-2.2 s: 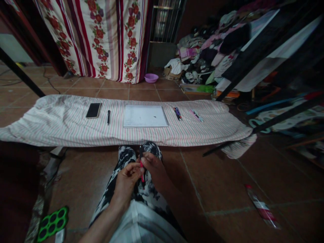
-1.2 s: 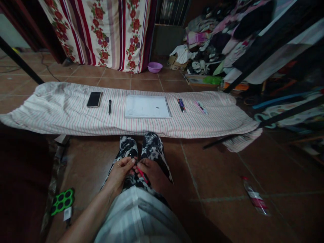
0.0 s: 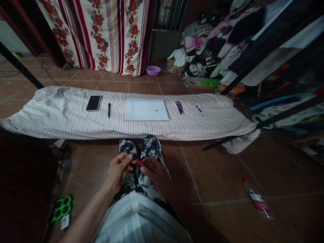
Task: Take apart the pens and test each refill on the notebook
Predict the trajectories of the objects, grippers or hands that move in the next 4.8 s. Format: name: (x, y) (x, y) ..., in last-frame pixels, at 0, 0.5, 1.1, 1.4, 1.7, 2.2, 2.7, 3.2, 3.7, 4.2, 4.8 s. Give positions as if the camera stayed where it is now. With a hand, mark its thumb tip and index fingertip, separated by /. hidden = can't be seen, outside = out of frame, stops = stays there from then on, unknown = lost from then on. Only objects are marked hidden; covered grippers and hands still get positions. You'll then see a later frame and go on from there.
red pen barrel with black clip: (140, 163) (145, 134) (143, 108) stops
left hand: (135, 156)/(135, 155) (141, 129)/(140, 130) (136, 107)/(137, 107) (138, 106)/(139, 105) (141, 107)/(141, 107) (141, 107)/(140, 108) (140, 107)/(140, 108) (140, 106)/(140, 107) (142, 106)/(141, 107) stops
right hand: (141, 168)/(142, 165) (150, 137)/(151, 137) (150, 107)/(149, 107) (150, 103)/(149, 106) (153, 104)/(150, 108) (150, 106)/(149, 109) (149, 109)/(149, 109) (148, 110)/(147, 109) (149, 108)/(147, 111) (147, 110)/(145, 110) (147, 109)/(144, 109)

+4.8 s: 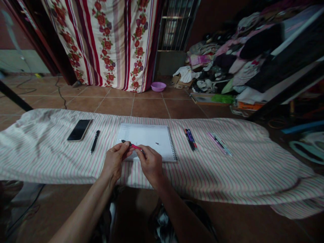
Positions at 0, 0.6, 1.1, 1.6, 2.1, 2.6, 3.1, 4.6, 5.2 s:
red pen barrel with black clip: (135, 146) (133, 148) (133, 150) (132, 148) (132, 148) (136, 146) (136, 152) (141, 152) (145, 152)
left hand: (131, 142)/(130, 144) (131, 143)/(130, 145) (130, 145)/(130, 147) (130, 142)/(130, 145) (131, 142)/(133, 141) (138, 145)/(137, 140) (139, 148)/(140, 145) (145, 154)/(143, 151) (150, 154)/(149, 155)
right hand: (137, 150)/(134, 147) (136, 149)/(133, 155) (136, 149)/(133, 157) (133, 151)/(135, 151) (134, 150)/(132, 153) (135, 147)/(135, 148) (145, 140)/(141, 135) (144, 146)/(146, 143) (150, 144)/(146, 138)

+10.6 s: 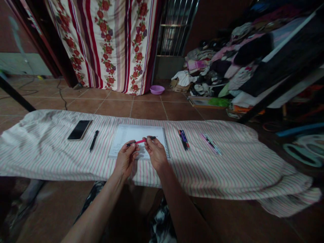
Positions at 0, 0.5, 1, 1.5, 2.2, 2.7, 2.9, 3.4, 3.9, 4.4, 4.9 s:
red pen barrel with black clip: (140, 142) (137, 143) (135, 143) (137, 142) (135, 139) stops
left hand: (136, 144)/(134, 142) (133, 144)/(131, 142) (131, 143)/(129, 141) (134, 142)/(132, 140) (133, 140)/(132, 138) (132, 141)/(131, 138) stops
right hand: (147, 138)/(148, 138) (144, 142)/(148, 138) (142, 145)/(144, 142) (144, 144)/(143, 143) (142, 141)/(142, 140) (141, 136)/(140, 142) (139, 136)/(141, 135) (138, 138)/(140, 137) stops

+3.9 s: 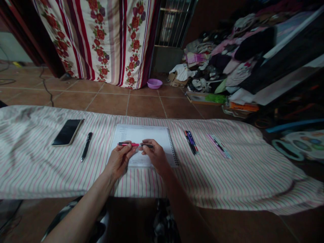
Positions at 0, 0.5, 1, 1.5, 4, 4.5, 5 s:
red pen barrel with black clip: (134, 144) (135, 145) (135, 145) (133, 145) (145, 142) (144, 142) (142, 143)
right hand: (143, 145)/(143, 142) (144, 142)/(143, 142) (142, 144)/(143, 143) (145, 144)/(147, 137) (151, 143)/(152, 141) stops

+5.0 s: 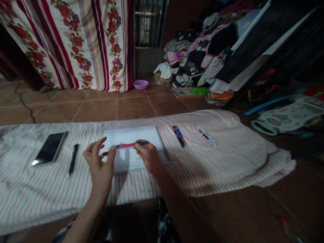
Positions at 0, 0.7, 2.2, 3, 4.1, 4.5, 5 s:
red pen barrel with black clip: (129, 145) (120, 150) (110, 154) (111, 154) (122, 154) (121, 152) (119, 153)
left hand: (112, 150)/(106, 144) (124, 150)/(124, 148) (115, 154)/(115, 152) (116, 154)/(116, 153) (128, 156)/(126, 152) (126, 154)/(126, 152) (126, 153)/(124, 153)
right hand: (136, 144)/(137, 142) (131, 145)/(130, 146) (145, 141)/(146, 140) (145, 143)/(145, 143) (134, 150)/(129, 151) (130, 155)/(127, 153) (129, 153)/(129, 152)

